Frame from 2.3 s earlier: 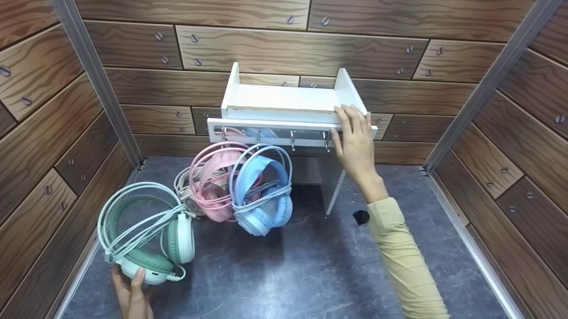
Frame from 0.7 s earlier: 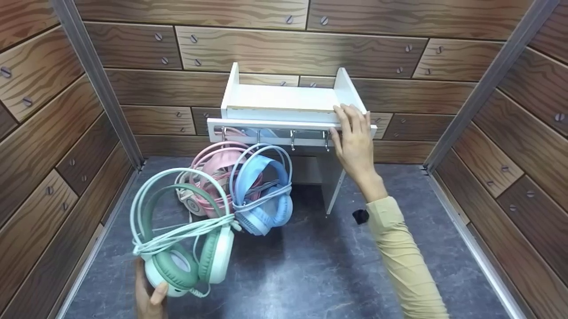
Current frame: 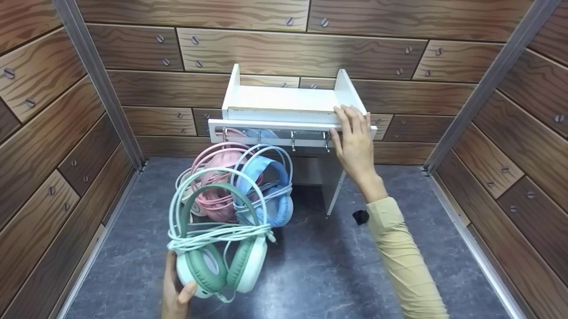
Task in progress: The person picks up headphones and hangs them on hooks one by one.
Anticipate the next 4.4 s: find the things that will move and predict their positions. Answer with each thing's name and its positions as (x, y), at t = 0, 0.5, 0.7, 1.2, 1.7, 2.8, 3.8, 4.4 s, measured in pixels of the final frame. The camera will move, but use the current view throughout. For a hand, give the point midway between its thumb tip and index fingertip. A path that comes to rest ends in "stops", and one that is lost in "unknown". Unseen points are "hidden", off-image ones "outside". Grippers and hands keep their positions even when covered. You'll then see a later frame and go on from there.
mint green headphones: (219, 232) (240, 229) (250, 226) (271, 216) (280, 208) (295, 199) (300, 195) (301, 195)
left hand: (200, 257) (223, 252) (232, 250) (254, 241) (264, 231) (284, 221) (299, 223) (296, 221)

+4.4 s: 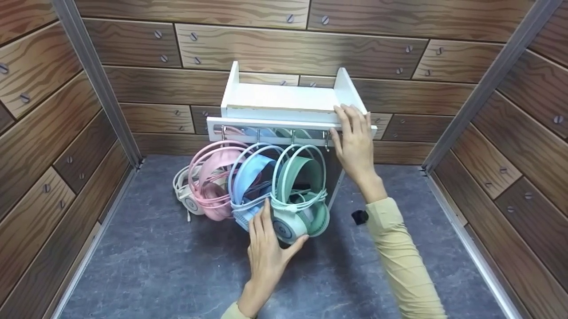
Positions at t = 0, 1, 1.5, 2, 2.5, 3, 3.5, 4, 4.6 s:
left hand: (295, 221) (247, 216) (223, 211) (202, 204) (186, 199) (182, 200) (183, 203) (191, 201) (199, 200)

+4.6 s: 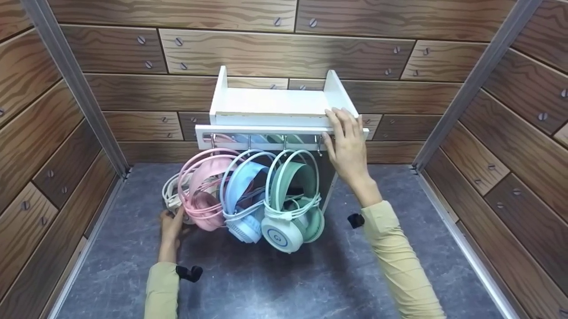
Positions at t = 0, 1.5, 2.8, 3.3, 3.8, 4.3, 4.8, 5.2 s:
white headphones with microphone: (175, 196) (158, 194) (132, 212) (122, 218) (123, 224) (136, 226) (155, 229) (179, 231)
left hand: (190, 209) (167, 212) (131, 241) (122, 249) (118, 255) (128, 257) (141, 257) (160, 257)

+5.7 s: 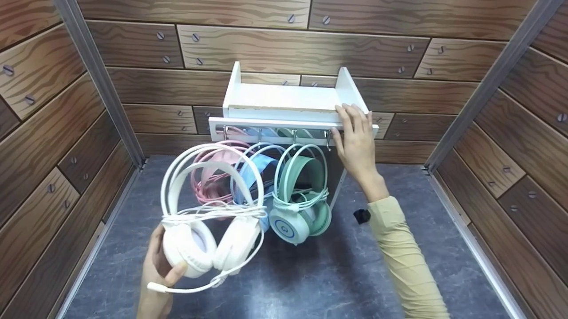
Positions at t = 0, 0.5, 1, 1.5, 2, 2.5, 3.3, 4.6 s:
white headphones with microphone: (214, 214) (235, 215) (266, 219) (285, 221) (298, 217) (317, 215) (348, 211) (359, 199)
left hand: (191, 241) (210, 239) (238, 239) (257, 235) (269, 232) (286, 229) (323, 227) (348, 219)

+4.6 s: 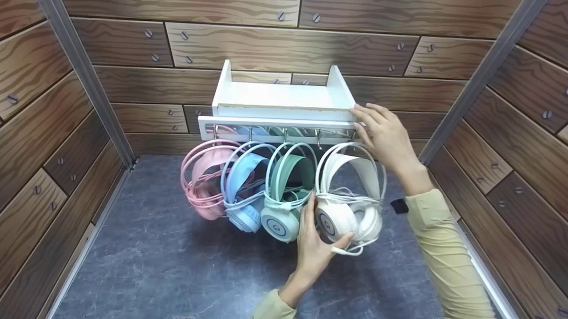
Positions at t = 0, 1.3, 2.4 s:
white headphones with microphone: (350, 197) (349, 189) (346, 185)

